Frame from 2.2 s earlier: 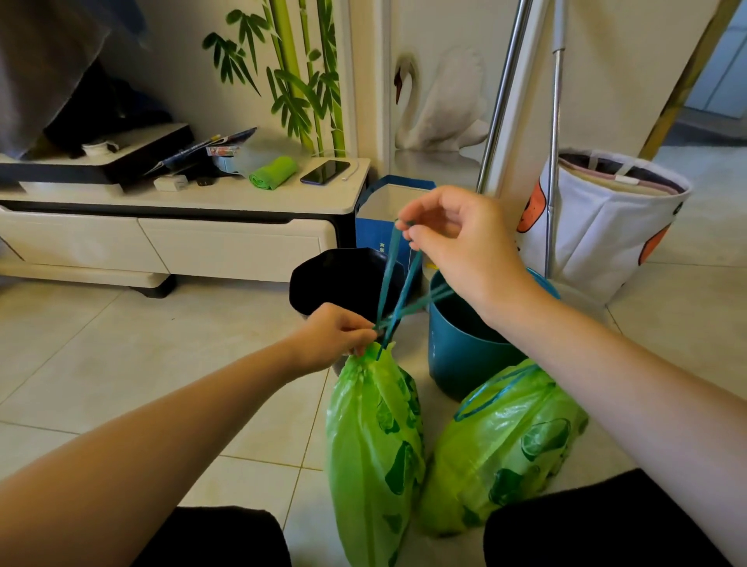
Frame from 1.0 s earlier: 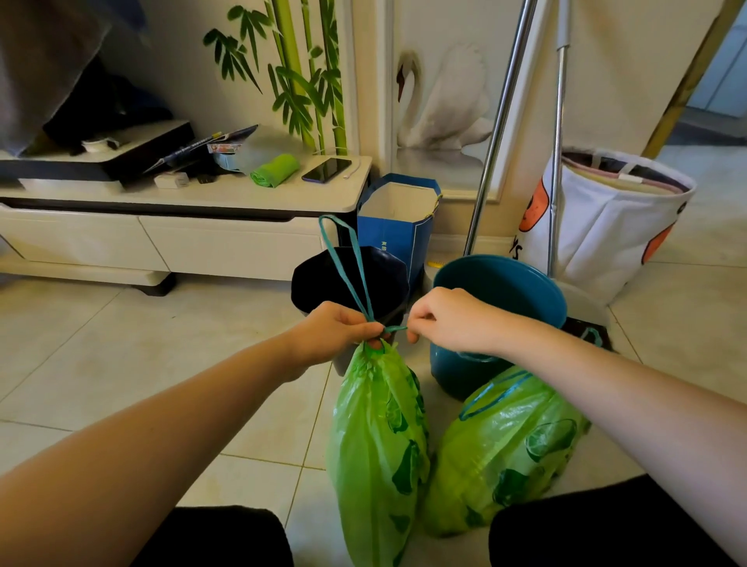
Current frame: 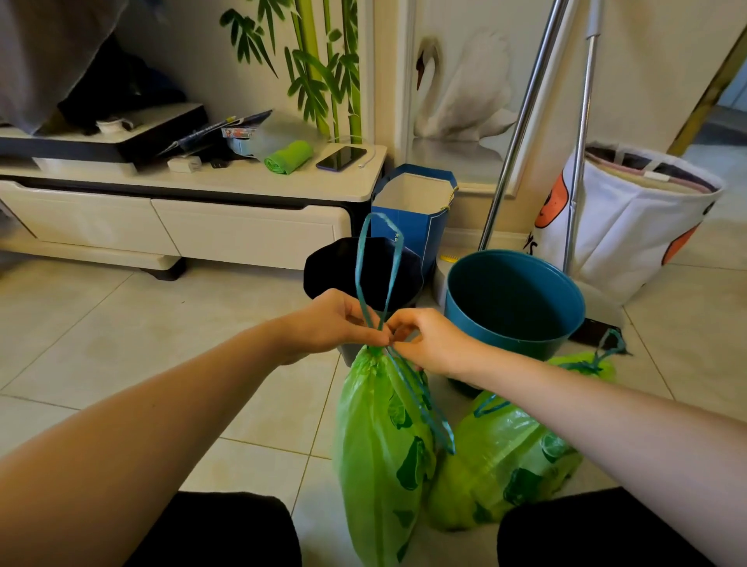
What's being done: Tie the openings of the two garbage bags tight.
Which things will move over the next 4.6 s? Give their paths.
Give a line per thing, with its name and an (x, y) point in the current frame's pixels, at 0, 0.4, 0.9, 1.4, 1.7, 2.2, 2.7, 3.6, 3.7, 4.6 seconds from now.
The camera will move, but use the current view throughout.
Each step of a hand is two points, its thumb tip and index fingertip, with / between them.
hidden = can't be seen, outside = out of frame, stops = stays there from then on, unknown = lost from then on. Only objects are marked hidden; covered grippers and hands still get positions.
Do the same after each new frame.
green drawstring garbage bag: (384, 452) (387, 449) (386, 450) (388, 452) (387, 447) (387, 449) (382, 450) (386, 450) (388, 449) (408, 442)
left hand: (387, 341)/(386, 342) (385, 339)/(383, 330) (380, 328)/(379, 321) (389, 330)/(381, 325) (383, 331)/(379, 327) (393, 334)/(377, 330) (376, 352)/(363, 341) (288, 366)/(276, 379) (291, 358)/(281, 373) (433, 240)/(454, 257)
right hand: (383, 345)/(382, 341) (389, 336)/(387, 335) (394, 333)/(387, 340) (394, 331)/(385, 330) (396, 313)/(391, 317) (406, 327)/(402, 322) (454, 295)/(445, 292) (489, 294)/(488, 296) (494, 291)/(492, 291) (450, 241)/(448, 241)

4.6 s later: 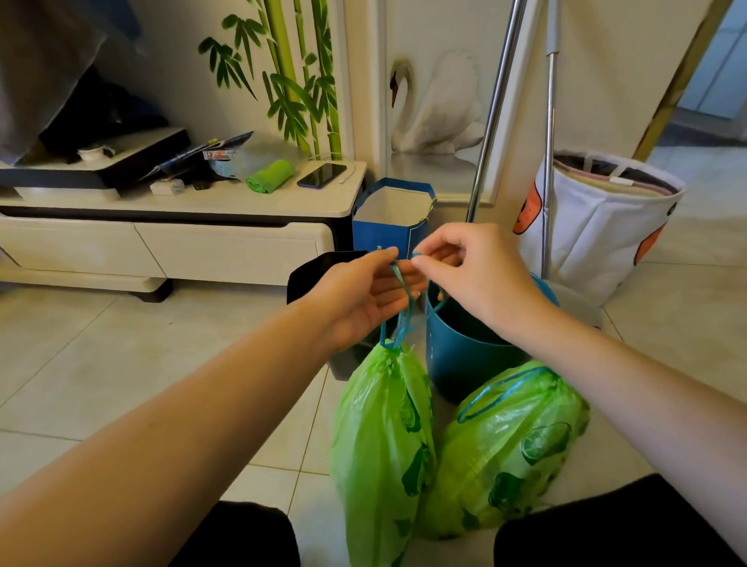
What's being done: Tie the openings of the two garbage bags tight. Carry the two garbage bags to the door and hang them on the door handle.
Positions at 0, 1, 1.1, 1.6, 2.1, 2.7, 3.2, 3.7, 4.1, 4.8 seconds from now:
green drawstring garbage bag: (382, 450) (380, 446) (379, 446) (381, 450) (383, 442) (391, 403) (408, 341) (497, 218) hidden hidden
green drawstring garbage bag: (504, 450) (504, 450) (504, 450) (509, 450) (505, 452) (505, 405) (517, 368) (615, 270) outside hidden
left hand: (401, 254)/(421, 269) (402, 257)/(407, 248) (404, 260)/(409, 248) (407, 267)/(418, 260) (420, 274)/(432, 271) (441, 274)/(444, 272) (437, 259)/(433, 266) (473, 187)/(472, 172) outside unknown
right hand: (413, 255)/(411, 255) (575, 336)/(589, 343) (571, 342)/(584, 352) (511, 306)/(509, 320) (486, 365)/(489, 367) (487, 254)/(493, 258) (503, 273)/(511, 265) (740, 174)/outside unknown

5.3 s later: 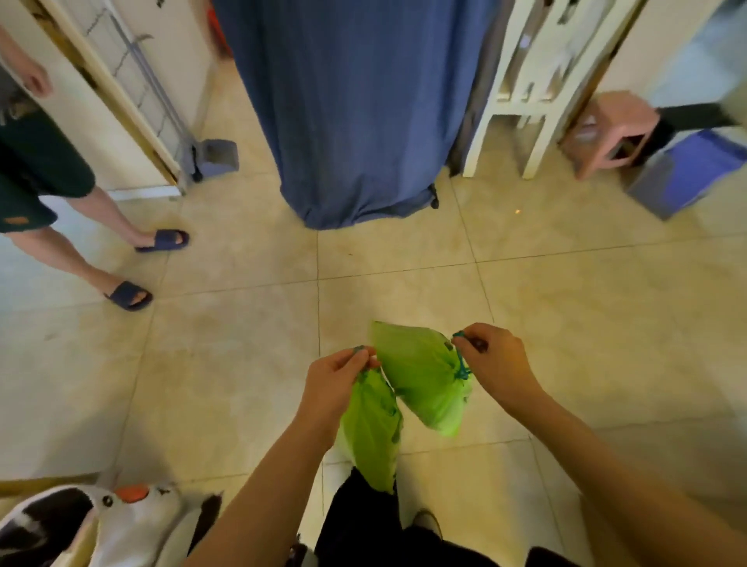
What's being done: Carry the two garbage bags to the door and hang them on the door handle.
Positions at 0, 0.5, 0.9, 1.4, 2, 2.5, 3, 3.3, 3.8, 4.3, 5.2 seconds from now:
green drawstring garbage bag: (372, 427) (477, 285) (625, 226) outside outside outside outside outside outside outside outside
green drawstring garbage bag: (424, 374) (547, 285) (701, 246) outside outside outside outside outside outside outside outside
left hand: (365, 350)/(376, 349) (507, 226)/(512, 235) (651, 167)/(666, 172) outside outside outside outside outside outside outside outside
right hand: (458, 336)/(456, 345) (617, 261)/(608, 266) outside/(740, 225) outside outside outside outside outside outside outside outside

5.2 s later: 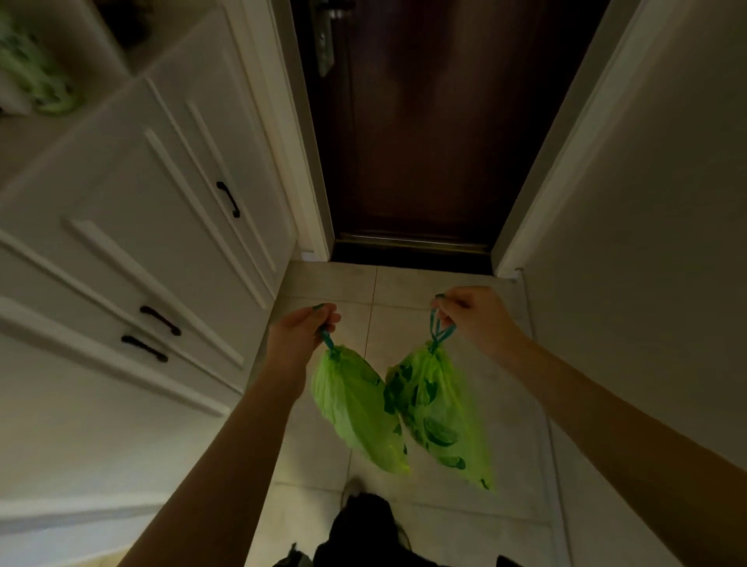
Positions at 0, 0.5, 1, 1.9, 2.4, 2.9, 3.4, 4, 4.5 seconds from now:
green drawstring garbage bag: (357, 406) (365, 254) (379, 184) (330, 171) (328, 189) (336, 201) (334, 206) (324, 203) (326, 210)
green drawstring garbage bag: (440, 409) (425, 243) (425, 169) (370, 148) (353, 165) (351, 176) (348, 186) (341, 196) (340, 192)
left hand: (325, 310)/(334, 310) (345, 194)/(352, 191) (347, 142)/(351, 142) (317, 158)/(314, 162) (311, 183)/(307, 187) (318, 203)/(315, 209) (314, 206)/(311, 208) (299, 194)/(299, 191) (301, 196)/(299, 199)
right hand: (437, 299)/(438, 317) (426, 176)/(427, 191) (413, 117)/(413, 129) (363, 128)/(370, 135) (343, 153)/(345, 157) (341, 169)/(343, 173) (335, 174)/(334, 178) (319, 171)/(324, 171) (324, 167)/(329, 165)

